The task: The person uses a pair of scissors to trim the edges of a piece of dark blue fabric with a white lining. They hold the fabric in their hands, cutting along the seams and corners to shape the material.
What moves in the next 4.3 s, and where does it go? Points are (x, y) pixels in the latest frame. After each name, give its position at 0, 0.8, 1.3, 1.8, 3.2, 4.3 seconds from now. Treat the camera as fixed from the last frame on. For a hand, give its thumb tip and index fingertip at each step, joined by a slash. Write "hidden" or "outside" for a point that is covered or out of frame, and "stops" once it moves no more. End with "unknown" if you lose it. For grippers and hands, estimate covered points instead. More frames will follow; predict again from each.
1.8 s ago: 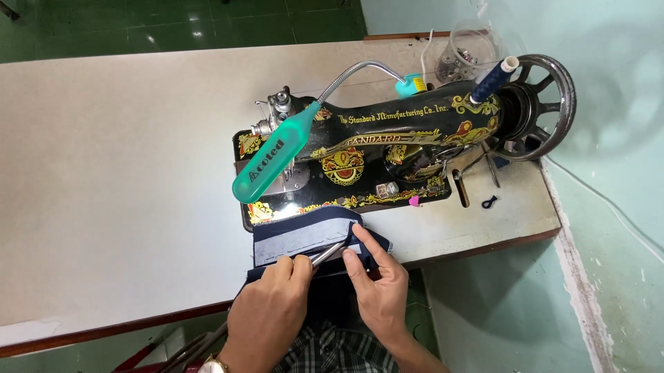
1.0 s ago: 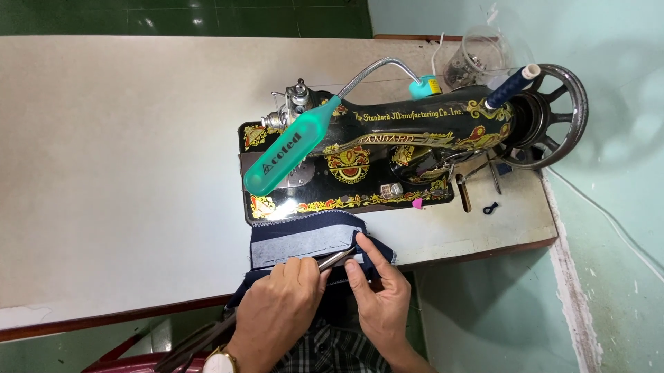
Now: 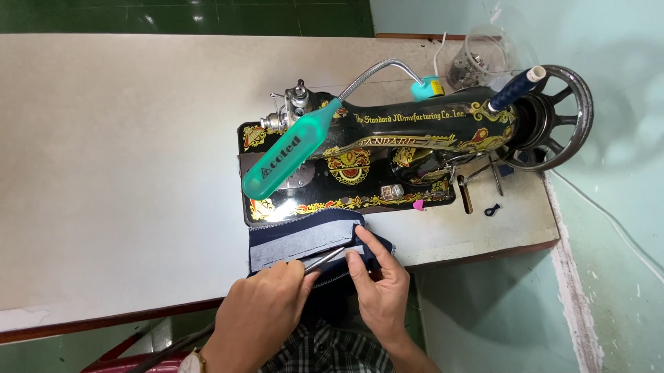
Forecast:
large metal scissors: (315, 263) (301, 236) (303, 233) (308, 238) (343, 259) (334, 263)
dark blue fabric with white lining: (311, 246) (315, 274) (315, 274) (330, 263) (328, 244) (326, 246)
left hand: (314, 279)/(292, 293) (320, 242)/(310, 262) (323, 242)/(315, 260) (323, 240)/(318, 251) (339, 265)/(322, 281) (331, 274)/(312, 286)
right hand: (351, 255)/(356, 231) (327, 274)/(331, 246) (328, 275)/(327, 252) (348, 267)/(347, 243) (368, 262)/(377, 237) (367, 257)/(377, 232)

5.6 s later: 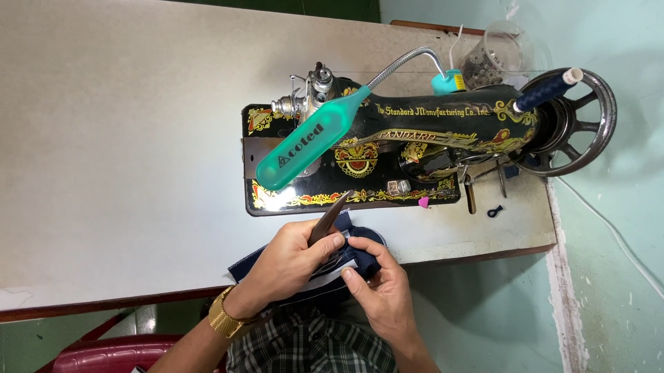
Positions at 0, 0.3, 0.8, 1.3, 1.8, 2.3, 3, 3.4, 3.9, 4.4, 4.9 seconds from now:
large metal scissors: (323, 226) (323, 226) (320, 252) (332, 262) (334, 263) (332, 262) (337, 269) (327, 262) (325, 264) (327, 265) (321, 262)
dark blue fabric with white lining: (332, 266) (332, 268) (334, 256) (324, 249) (325, 249) (321, 249) (338, 241) (331, 244) (330, 249) (332, 251) (325, 249)
left hand: (342, 235)/(328, 256) (344, 236)/(334, 256) (326, 259)/(318, 263) (316, 270)/(311, 275) (331, 272)/(313, 287) (333, 271)/(312, 283) (331, 285)/(310, 282) (318, 272)/(300, 260) (310, 268)/(297, 259) (323, 271)/(295, 286) (324, 271)/(288, 280)
right hand: (345, 272)/(347, 243) (345, 272)/(345, 248) (355, 263)/(358, 237) (360, 263)/(368, 238) (360, 266)/(368, 241) (358, 266)/(366, 241) (373, 254)/(379, 221) (363, 257)/(358, 234) (359, 263)/(354, 239) (361, 271)/(355, 244) (358, 269)/(350, 244)

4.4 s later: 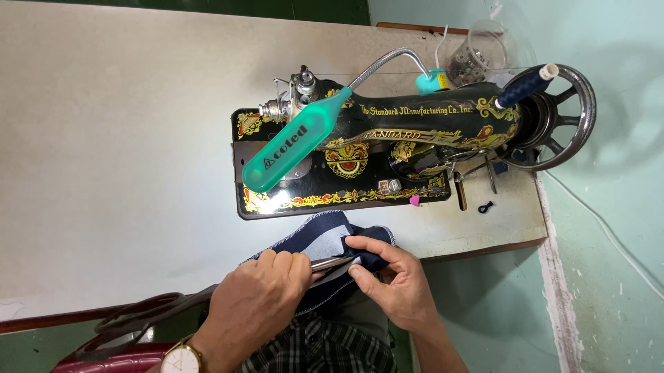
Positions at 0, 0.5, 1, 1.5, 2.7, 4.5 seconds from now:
large metal scissors: (320, 265) (313, 263) (321, 263) (316, 269) (313, 273) (217, 212)
dark blue fabric with white lining: (325, 251) (318, 250) (316, 248) (315, 253) (326, 266) (383, 287)
left hand: (316, 271)/(289, 287) (317, 271)/(282, 281) (297, 257)/(283, 277) (303, 268)/(282, 282) (303, 268)/(281, 287) (386, 275)/(393, 278)
right hand: (353, 269)/(347, 244) (350, 268)/(342, 243) (352, 244)/(344, 241) (350, 262)/(338, 245) (353, 272)/(338, 255) (429, 293)/(426, 295)

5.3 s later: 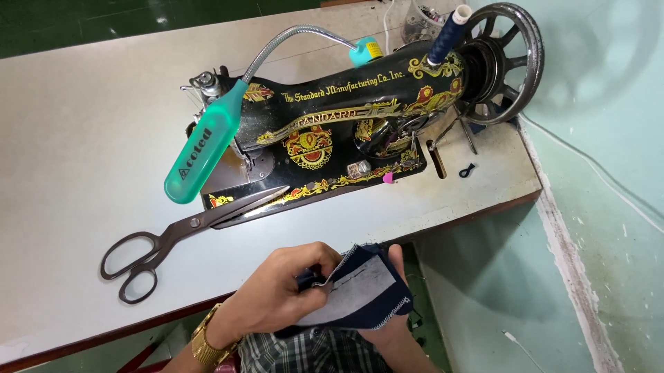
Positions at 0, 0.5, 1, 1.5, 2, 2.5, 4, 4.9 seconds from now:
dark blue fabric with white lining: (355, 288) (363, 274) (424, 266) (372, 274) (368, 278) (367, 278) (342, 268) (330, 270)
left hand: (323, 292)/(324, 283) (322, 291)/(333, 285) (360, 286)/(383, 278) (334, 289)/(346, 285) (352, 282)/(350, 276) (354, 278)/(349, 270) (333, 280)/(352, 270) (337, 321)/(342, 298)
right hand: (395, 252)/(359, 272) (399, 233)/(345, 263) (460, 286)/(479, 272) (398, 259)/(375, 258) (382, 271)/(379, 260) (387, 286)/(390, 271) (366, 291)/(362, 264) (355, 269)/(366, 268)

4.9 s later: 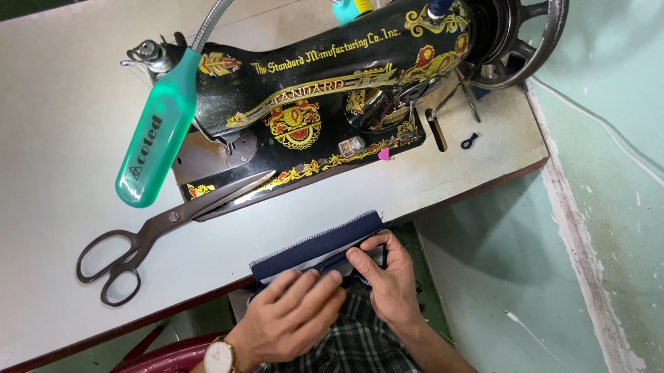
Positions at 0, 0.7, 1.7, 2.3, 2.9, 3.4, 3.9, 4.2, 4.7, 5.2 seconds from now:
large metal scissors: (164, 223) (164, 223) (148, 230) (296, 257) (300, 282) (315, 282) (323, 282) (322, 280) (323, 279) (320, 274)
left hand: (336, 310)/(340, 287) (318, 277)/(326, 255) (216, 195)/(239, 171) (275, 274)/(282, 256) (290, 297)/(282, 281) (318, 297)/(297, 305) (328, 293)/(306, 302) (326, 291)/(303, 298) (328, 292)/(304, 301) (318, 282)/(297, 297)
right hand: (353, 253)/(364, 251) (354, 250)/(363, 249) (357, 253)/(363, 240) (354, 255)/(359, 242) (356, 263)/(363, 247) (353, 273)/(358, 258) (355, 281)/(364, 265) (353, 279)/(364, 260) (346, 282)/(360, 259) (351, 274)/(358, 264)

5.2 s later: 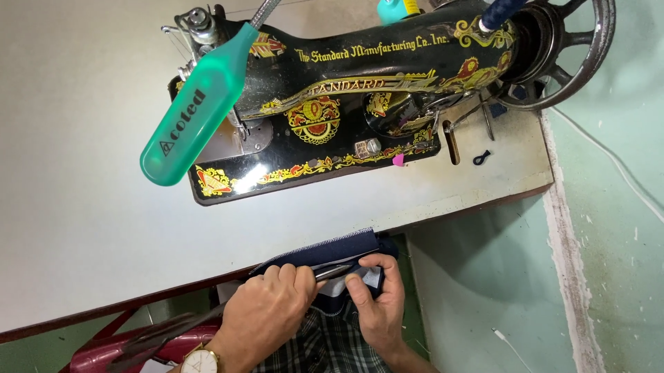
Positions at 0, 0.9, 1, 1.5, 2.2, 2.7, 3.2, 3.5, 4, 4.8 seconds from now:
large metal scissors: (322, 274) (307, 265) (306, 257) (323, 279) (326, 280) (328, 277) (325, 274) (324, 275) (319, 270) (316, 274)
dark blue fabric with white lining: (331, 262) (347, 266) (347, 264) (332, 258) (329, 261) (327, 261) (324, 259) (326, 259) (343, 270) (336, 255)
left hand: (319, 281)/(296, 294) (323, 271)/(316, 274) (321, 266)/(312, 269) (321, 291)/(310, 283) (327, 289)/(305, 292) (331, 285)/(308, 298) (329, 283)/(303, 296) (327, 285)/(302, 296) (328, 274)/(316, 275) (317, 283)/(307, 276)
right hand: (353, 276)/(361, 267) (369, 267)/(374, 263) (369, 268)/(375, 262) (370, 267)/(377, 261) (366, 271)/(376, 263) (360, 271)/(367, 264) (356, 271)/(363, 264) (359, 267)/(364, 259) (351, 276)/(358, 271) (357, 266)/(363, 257)

